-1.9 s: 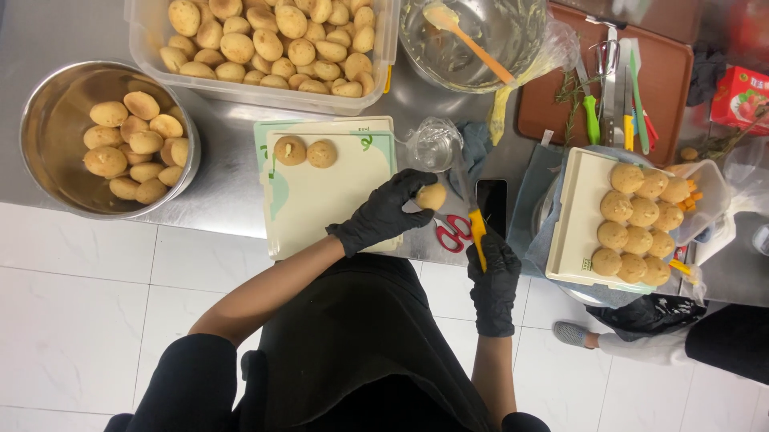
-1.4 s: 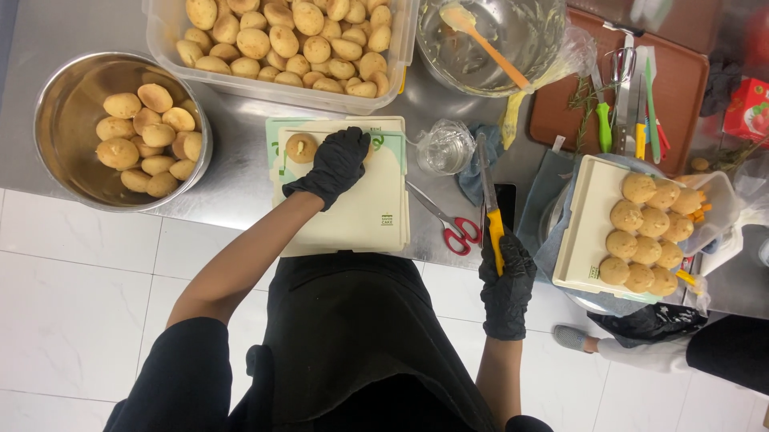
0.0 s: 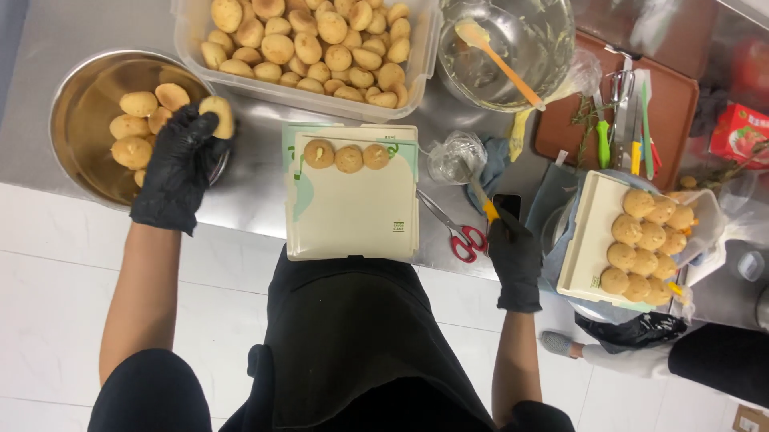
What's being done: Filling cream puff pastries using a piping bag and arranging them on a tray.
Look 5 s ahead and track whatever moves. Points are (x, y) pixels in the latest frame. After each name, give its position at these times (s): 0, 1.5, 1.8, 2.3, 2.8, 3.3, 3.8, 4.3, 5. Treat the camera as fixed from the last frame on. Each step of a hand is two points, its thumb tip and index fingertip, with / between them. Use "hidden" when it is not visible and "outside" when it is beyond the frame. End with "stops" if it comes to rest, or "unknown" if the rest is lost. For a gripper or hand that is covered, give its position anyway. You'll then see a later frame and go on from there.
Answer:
yellow-handled knife: (487, 204) (479, 224) (487, 225) (489, 222) (492, 222) (491, 219) (485, 208) (479, 199) (482, 232)
golden cream puff: (216, 118) (461, 165) (477, 165) (407, 140) (401, 159) stops
golden cream puff: (178, 132) (178, 132) (178, 132) (178, 132) (178, 132) (178, 132) (208, 126) (243, 118) (461, 169)
left hand: (211, 118)/(214, 109) (459, 172)/(461, 150) (474, 181)/(474, 144) (413, 153)/(411, 124) (395, 159)/(405, 152) (389, 178)/(398, 158) (178, 129)/(171, 128) (246, 128)/(240, 109) (458, 167)/(462, 166)
right hand: (495, 223)/(498, 212) (475, 255)/(489, 238) (491, 254)/(493, 240) (499, 248)/(495, 238) (502, 248)/(499, 236) (509, 242)/(500, 234) (498, 231)/(502, 219) (499, 209)/(491, 208) (481, 263)/(494, 245)

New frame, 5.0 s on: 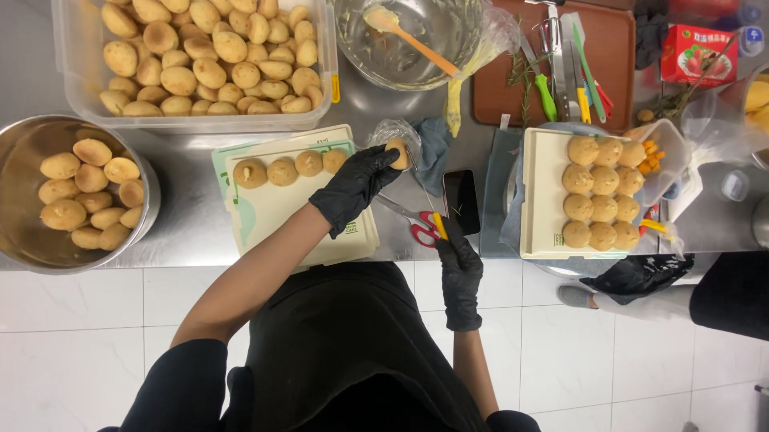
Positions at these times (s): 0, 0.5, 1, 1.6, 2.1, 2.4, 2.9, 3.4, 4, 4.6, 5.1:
yellow-handled knife: (435, 214) (432, 203) (444, 197) (441, 197) (433, 194) (427, 188) (412, 182) (426, 199) (429, 202) (437, 194) (440, 191)
golden cream puff: (395, 154) (407, 150) (291, 206) (263, 195) (257, 196) stops
golden cream puff: (131, 192) (131, 192) (131, 192) (131, 192) (182, 183) (212, 177) (262, 169) (361, 150) (404, 143) (400, 181) (290, 188)
left hand: (392, 152)/(398, 151) (401, 154)/(407, 143) (302, 218)/(289, 191) (270, 209)/(251, 181) (159, 184)/(136, 186) (132, 183)/(112, 182) (255, 174)/(266, 156) (355, 152)/(358, 147) (397, 141)/(403, 140) (396, 193)/(398, 166) (290, 198)/(293, 180)
right hand: (441, 245)/(450, 224) (435, 233)/(443, 211) (459, 222)/(452, 210) (454, 223)/(451, 217) (448, 219)/(443, 215) (442, 208)/(441, 198) (431, 192)/(424, 191) (441, 226)/(434, 214) (431, 234)/(439, 214) (443, 221)/(448, 206) (454, 215)/(453, 203)

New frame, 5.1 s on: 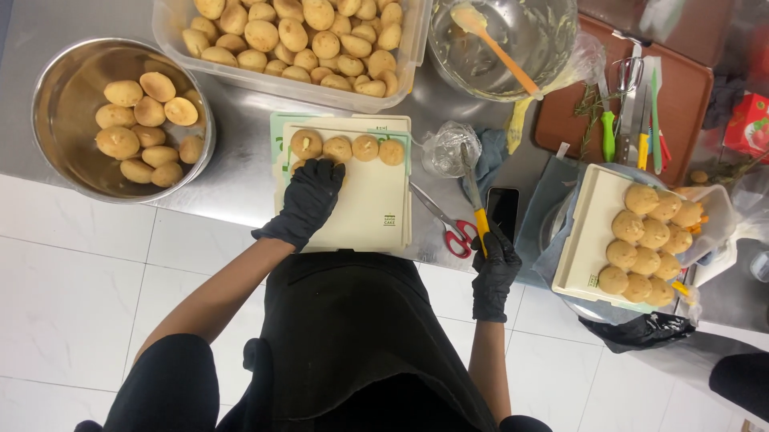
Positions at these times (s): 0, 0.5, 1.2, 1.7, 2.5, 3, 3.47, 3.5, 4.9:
yellow-handled knife: (479, 209) (481, 210) (454, 183) (482, 216) (461, 214) (458, 217) (472, 220) (471, 219) (471, 213)
golden cream puff: (114, 116) (114, 116) (293, 149) (411, 170) (438, 157) (429, 147) (440, 146) (440, 145) (360, 178)
left hand: (330, 185)/(337, 168) (326, 191)/(330, 165) (184, 139)/(151, 117) (402, 164)/(411, 164) (439, 158)/(441, 146) (432, 152)/(430, 137) (438, 147)/(442, 135) (439, 147)/(442, 134) (339, 189)/(337, 164)
right hand: (488, 235)/(489, 224) (491, 234)/(493, 226) (468, 195)/(467, 189) (498, 240)/(490, 235) (457, 245)/(471, 228) (458, 249)/(469, 230) (491, 244)/(475, 235) (489, 245)/(472, 235) (485, 236)/(481, 230)

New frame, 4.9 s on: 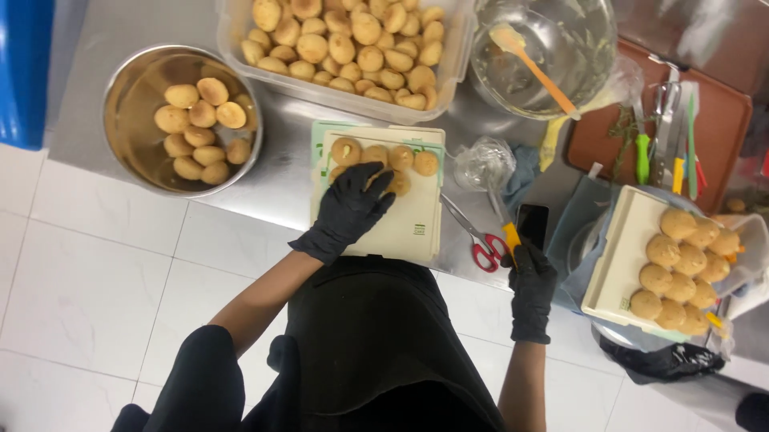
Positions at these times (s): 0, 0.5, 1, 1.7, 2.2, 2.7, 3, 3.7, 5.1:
yellow-handled knife: (507, 223) (488, 184) (516, 215) (511, 230) (516, 222) (511, 218) (512, 220) (508, 207) (497, 194)
golden cream puff: (213, 91) (215, 90) (218, 88) (497, 162) (505, 167) (432, 183) stops
golden cream puff: (181, 96) (181, 96) (181, 96) (181, 96) (181, 96) (181, 96) (181, 96) (181, 96) (418, 148)
left hand: (381, 192)/(382, 168) (229, 101)/(203, 68) (216, 93)/(215, 85) (485, 160)/(492, 161) (500, 178)/(503, 156) (430, 196)/(440, 171) (421, 193)/(433, 171) (358, 157)/(348, 125) (405, 140)/(421, 134)
right hand: (520, 248)/(516, 241) (492, 199)/(499, 190) (538, 239)/(530, 234) (506, 258)/(522, 238) (507, 248)/(524, 229) (516, 241)/(517, 229) (517, 241)/(516, 228) (514, 228)/(517, 212) (505, 210)/(510, 198)

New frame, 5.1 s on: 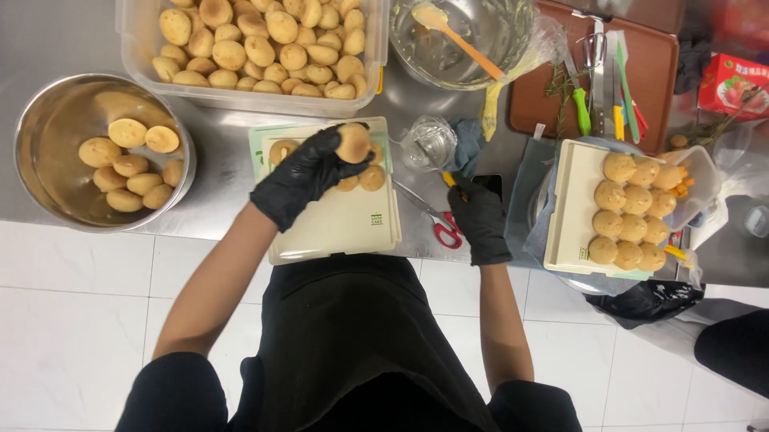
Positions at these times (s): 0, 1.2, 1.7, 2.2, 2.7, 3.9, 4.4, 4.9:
yellow-handled knife: (445, 175) (454, 209) (454, 205) (458, 196) (459, 200) (448, 187) (449, 190) (470, 209)
golden cream puff: (352, 143) (429, 154) (442, 155) (301, 208) (293, 207) stops
golden cream puff: (127, 132) (127, 132) (127, 132) (127, 132) (127, 132) (127, 132) (100, 124) (389, 153)
left hand: (333, 136)/(352, 128) (422, 153)/(428, 150) (439, 174)/(439, 141) (306, 221)/(304, 197) (304, 217)/(285, 199) (146, 147)/(120, 114) (125, 141)/(93, 116) (374, 152)/(385, 143)
right hand: (455, 190)/(458, 177) (454, 238)/(465, 219) (455, 231)/(463, 214) (467, 219)/(466, 207) (468, 222)/(469, 212) (461, 202)/(463, 191) (471, 199)/(464, 197) (486, 235)/(480, 222)

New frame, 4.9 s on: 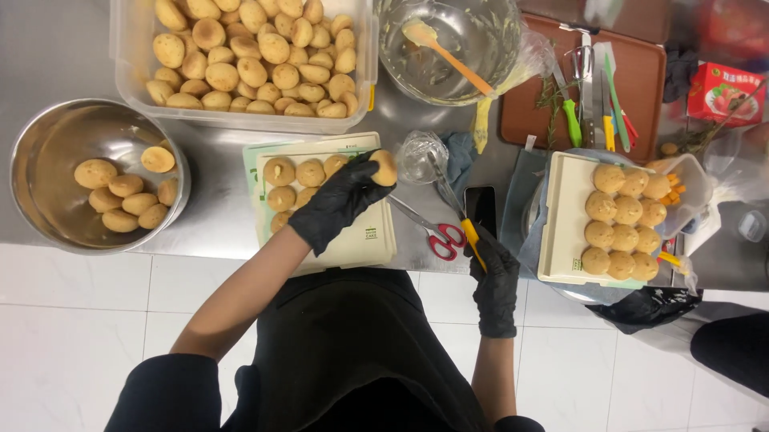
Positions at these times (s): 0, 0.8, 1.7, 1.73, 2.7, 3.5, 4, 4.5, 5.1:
yellow-handled knife: (465, 220) (458, 225) (465, 222) (466, 222) (463, 213) (475, 206) (426, 180) (457, 209) (443, 219)
golden cream puff: (383, 167) (430, 160) (426, 133) (426, 133) (309, 220) stops
golden cream puff: (153, 216) (153, 216) (153, 216) (153, 216) (153, 216) (133, 179) (119, 153) (342, 166) (418, 160)
left hand: (368, 166)/(380, 156) (420, 163)/(428, 148) (432, 156)/(421, 120) (432, 159)/(420, 119) (313, 235)/(321, 210) (178, 187)/(174, 178) (153, 175)/(121, 145) (334, 159)/(347, 157) (408, 153)/(419, 153)
right hand: (482, 245)/(475, 232) (460, 255)/(470, 239) (465, 252)/(477, 235) (466, 253)/(477, 236) (478, 242)/(477, 231) (494, 229)/(495, 218) (441, 182)/(437, 184) (476, 224)/(466, 225) (447, 247)/(456, 229)

